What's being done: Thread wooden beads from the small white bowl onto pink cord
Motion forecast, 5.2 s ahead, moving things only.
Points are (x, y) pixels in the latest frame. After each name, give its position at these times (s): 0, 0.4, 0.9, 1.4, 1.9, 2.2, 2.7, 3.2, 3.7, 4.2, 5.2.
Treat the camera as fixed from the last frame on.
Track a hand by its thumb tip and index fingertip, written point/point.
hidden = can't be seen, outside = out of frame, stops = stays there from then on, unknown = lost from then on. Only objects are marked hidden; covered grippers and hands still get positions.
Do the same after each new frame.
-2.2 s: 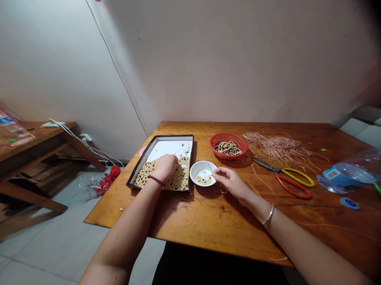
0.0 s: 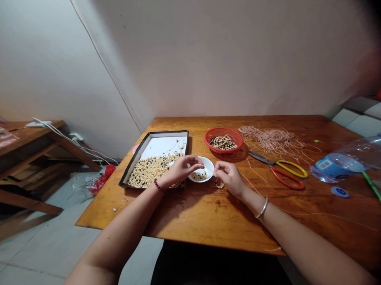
pink cord strung with beads: (220, 185) (220, 185) (219, 185) (219, 186) (208, 170) (208, 170) (208, 171) (208, 171) (207, 170) (215, 184) (216, 182)
left hand: (205, 166)/(203, 167) (204, 167)/(202, 168) (204, 170)/(202, 169) (202, 165)/(202, 156) (200, 159)/(197, 152) (200, 158)/(197, 152) (200, 158)/(197, 152) (202, 160)/(199, 154) (205, 165)/(204, 165) (205, 166)/(204, 168) (199, 177)/(196, 178)
right hand: (213, 173)/(218, 176) (213, 174)/(216, 177) (213, 174)/(216, 177) (211, 168)/(212, 171) (207, 172)/(207, 174) (207, 173)/(208, 176) (207, 173)/(208, 176) (207, 173)/(208, 176) (207, 172)/(206, 175) (207, 170)/(204, 173) (210, 168)/(209, 170)

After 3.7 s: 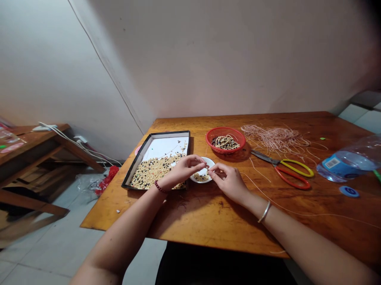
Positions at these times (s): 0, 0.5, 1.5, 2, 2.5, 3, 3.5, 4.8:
pink cord strung with beads: (210, 170) (218, 184) (218, 183) (220, 185) (209, 172) stops
left hand: (206, 166)/(206, 166) (207, 166)/(206, 169) (202, 178)/(198, 178) (202, 169)/(200, 170) (205, 163)/(205, 164) (205, 161)/(205, 164) (205, 162)/(205, 165) (206, 165)/(206, 167)

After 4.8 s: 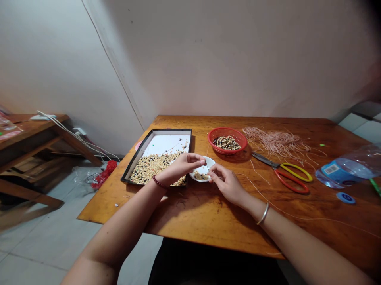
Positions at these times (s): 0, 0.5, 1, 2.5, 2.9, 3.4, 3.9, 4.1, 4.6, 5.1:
pink cord strung with beads: (210, 172) (210, 172) (211, 171) (222, 185) (222, 184) (223, 184) (224, 188) (224, 189) (224, 183) (221, 184)
left hand: (208, 164)/(207, 165) (206, 162)/(206, 165) (211, 168)/(210, 171) (209, 162)/(210, 166) (201, 152)/(201, 157) (217, 173)/(215, 180) (217, 175)/(215, 177) (216, 174)/(213, 177) (209, 172)/(207, 172) (205, 168)/(205, 168)
right hand: (209, 173)/(210, 177) (209, 174)/(210, 178) (209, 171)/(209, 175) (220, 159)/(211, 164) (213, 163)/(211, 169) (219, 160)/(216, 164) (215, 163)/(213, 168) (215, 164)/(213, 168) (221, 157)/(219, 165) (212, 167)/(211, 169)

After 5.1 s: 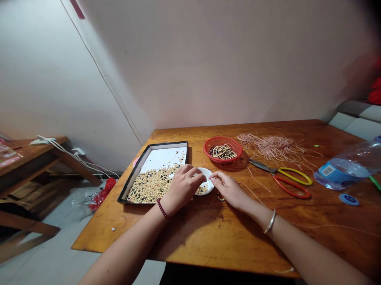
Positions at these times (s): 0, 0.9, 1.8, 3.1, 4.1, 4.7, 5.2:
left hand: (203, 181)/(203, 181) (205, 173)/(203, 175) (207, 177)/(205, 178) (206, 177)/(204, 177) (205, 176)/(204, 177) (202, 173)/(199, 174) (197, 168)/(194, 169)

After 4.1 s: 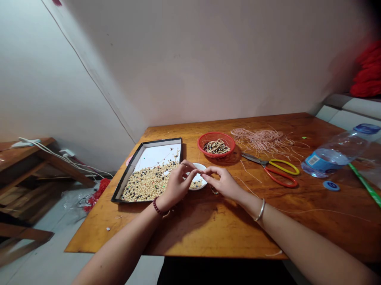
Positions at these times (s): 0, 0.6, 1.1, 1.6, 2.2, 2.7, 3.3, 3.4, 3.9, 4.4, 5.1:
left hand: (199, 171)/(197, 172) (196, 169)/(193, 170) (190, 164)/(188, 165) (191, 165)/(188, 165) (188, 164)/(185, 164) (185, 160)/(182, 161) (195, 170)/(194, 171) (192, 172)/(191, 175) (195, 172)/(194, 167) (189, 205)/(189, 205) (180, 224)/(188, 209)
right hand: (202, 175)/(201, 177) (208, 173)/(206, 180) (211, 172)/(208, 179) (212, 171)/(211, 180) (212, 171)/(212, 181) (214, 170)/(211, 175) (210, 167)/(206, 172) (214, 164)/(210, 169) (225, 158)/(220, 163) (249, 172)/(240, 181) (215, 209)/(204, 195)

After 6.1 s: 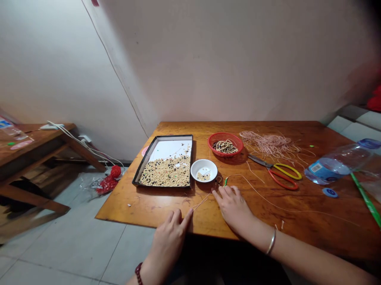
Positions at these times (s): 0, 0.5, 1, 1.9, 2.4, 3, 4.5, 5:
pink cord strung with beads: (224, 183) (224, 183) (222, 185) (229, 174) (235, 189) stops
left hand: (177, 225)/(191, 209) (159, 243)/(173, 227) (156, 241)/(172, 229) (154, 210)/(161, 203) (176, 204)/(181, 197) (180, 192)/(186, 187) (184, 201)/(191, 197) (185, 202)/(190, 198)
right hand: (221, 199)/(213, 190) (222, 200)/(213, 190) (249, 176)/(244, 171) (256, 155)/(255, 152) (272, 154)/(274, 151) (263, 164)/(261, 163) unknown

